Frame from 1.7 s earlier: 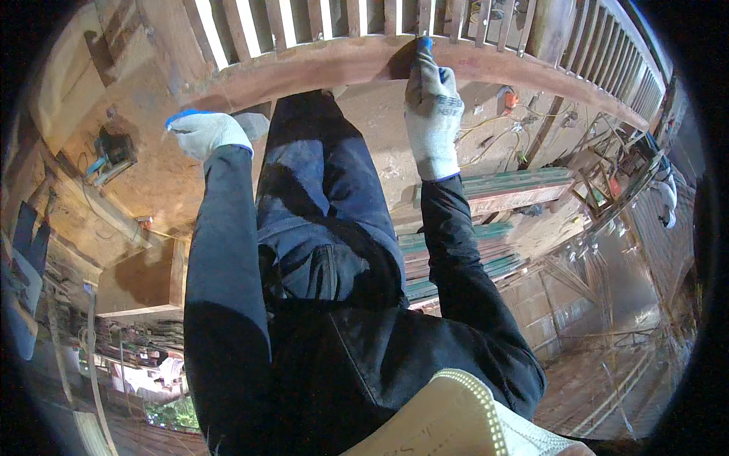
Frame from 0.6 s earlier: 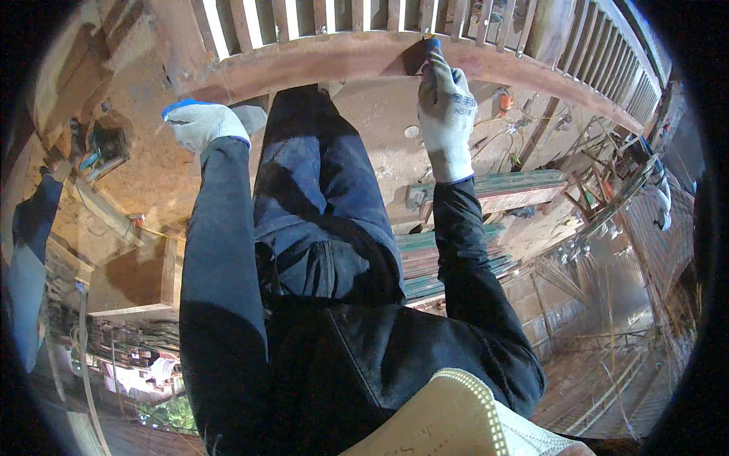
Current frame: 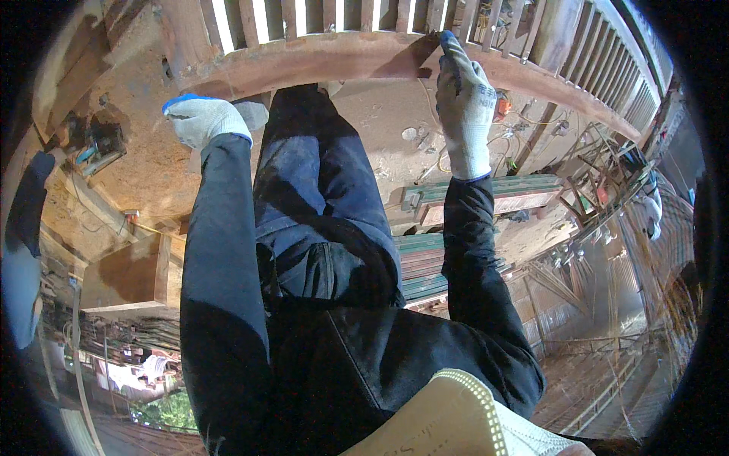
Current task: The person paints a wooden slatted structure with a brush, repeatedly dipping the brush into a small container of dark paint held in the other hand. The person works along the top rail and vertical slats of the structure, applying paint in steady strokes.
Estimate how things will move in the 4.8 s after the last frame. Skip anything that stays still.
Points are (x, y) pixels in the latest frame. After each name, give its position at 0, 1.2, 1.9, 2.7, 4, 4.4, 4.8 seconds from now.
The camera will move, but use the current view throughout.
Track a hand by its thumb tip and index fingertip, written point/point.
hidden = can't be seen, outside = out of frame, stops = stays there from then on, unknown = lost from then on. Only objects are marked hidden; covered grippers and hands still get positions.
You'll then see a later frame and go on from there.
right hand: (446, 62)/(444, 38) (461, 79)/(464, 58) (450, 79)/(449, 57) (461, 75)/(462, 55) (459, 82)/(458, 62) (456, 75)/(457, 51) (452, 80)/(455, 54)

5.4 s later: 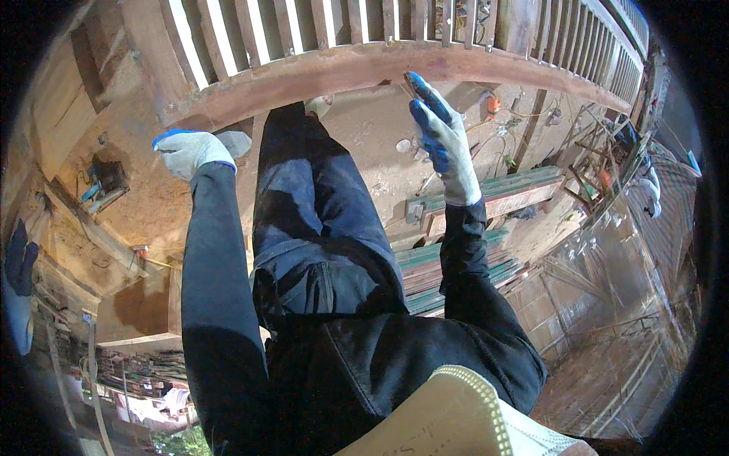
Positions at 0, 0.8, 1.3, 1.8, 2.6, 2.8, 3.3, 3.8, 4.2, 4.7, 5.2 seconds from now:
right hand: (415, 102)/(413, 75) (431, 81)/(434, 58) (446, 77)/(451, 55) (447, 75)/(447, 54) (457, 78)/(455, 55) (451, 81)/(448, 61) (458, 79)/(455, 63) (457, 79)/(456, 58) (467, 71)/(464, 47) (452, 80)/(447, 59) (461, 89)/(462, 65)

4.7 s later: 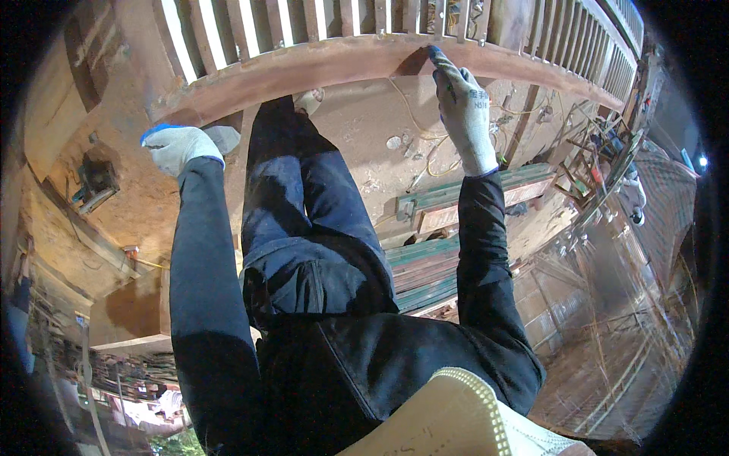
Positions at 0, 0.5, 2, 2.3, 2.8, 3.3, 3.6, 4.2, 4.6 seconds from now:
left hand: (148, 133)/(168, 131) (143, 136)/(163, 134) outside outside outside outside outside outside outside
right hand: (442, 73)/(438, 51) (451, 82)/(453, 58) (562, 41)/(551, 32) unknown

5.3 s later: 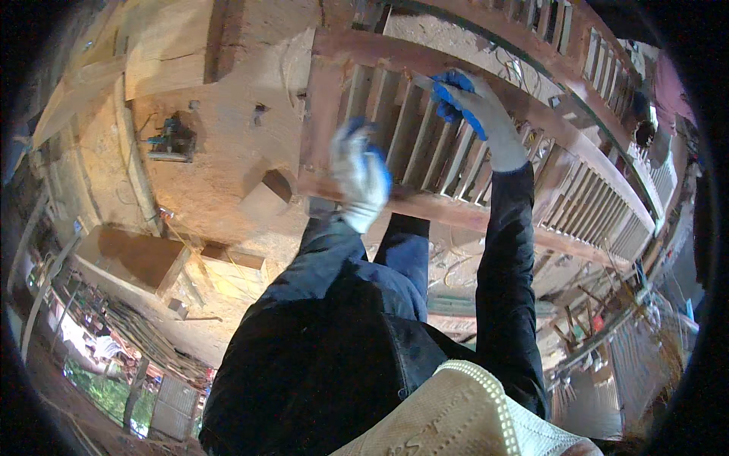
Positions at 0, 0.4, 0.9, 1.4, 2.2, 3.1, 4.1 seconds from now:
left hand: (374, 144)/(369, 128) (286, 149)/(282, 133) (301, 143)/(306, 138) stops
right hand: (442, 87)/(432, 85) (437, 84)/(429, 78) (439, 94)/(440, 82) (438, 92)/(434, 69) (433, 103)/(425, 75) (424, 111)/(419, 84) (434, 104)/(435, 81)

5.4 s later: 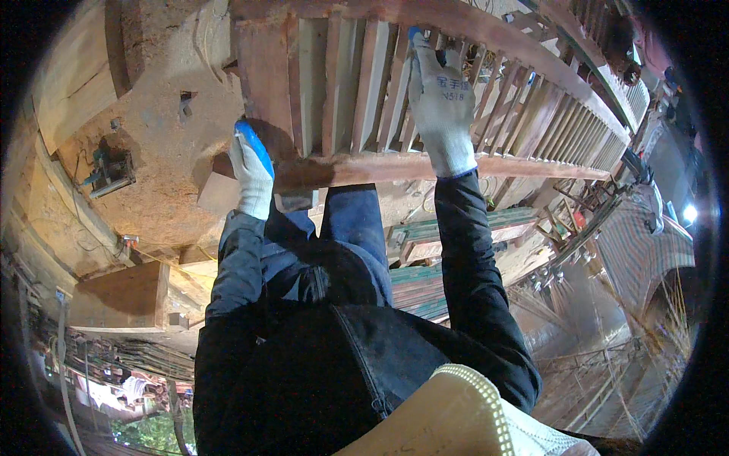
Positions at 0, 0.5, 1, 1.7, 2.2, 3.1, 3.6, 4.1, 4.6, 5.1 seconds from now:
left hand: (240, 143)/(235, 129) (237, 142)/(228, 128) (232, 141)/(227, 125) (227, 140)/(224, 127) (227, 143)/(223, 128) (232, 144)/(223, 129) (225, 143)/(222, 130) (229, 141)/(226, 129) (222, 142)/(229, 130) (221, 142)/(222, 131)
right hand: (416, 61)/(417, 31) (421, 73)/(418, 38) (416, 64)/(414, 33) (442, 64)/(442, 37) (446, 68)/(439, 37) (447, 72)/(440, 38) (455, 61)/(450, 30) (449, 55)/(445, 27) (479, 77)/(479, 52) (462, 70)/(461, 40)

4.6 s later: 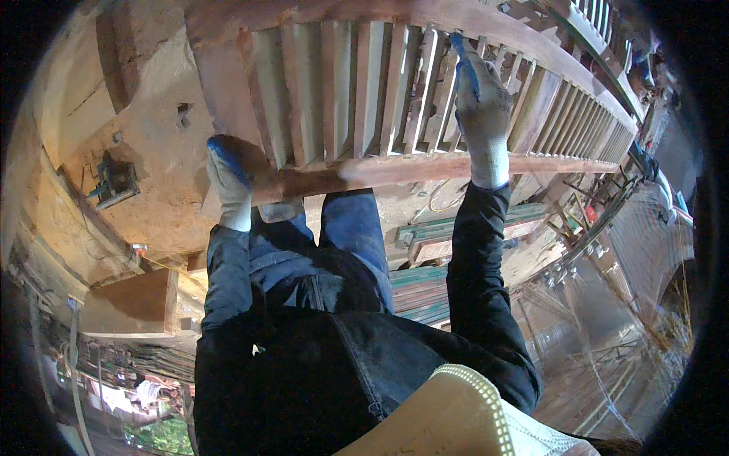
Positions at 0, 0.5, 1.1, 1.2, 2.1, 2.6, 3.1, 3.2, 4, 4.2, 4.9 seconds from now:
right hand: (460, 69)/(458, 41) (443, 63)/(438, 31) (449, 61)/(447, 30) (449, 62)/(448, 31) (473, 70)/(472, 47) (456, 74)/(457, 48) (462, 74)/(467, 46) (474, 68)/(476, 41) (464, 68)/(465, 45) (467, 62)/(469, 39) (466, 73)/(472, 48)

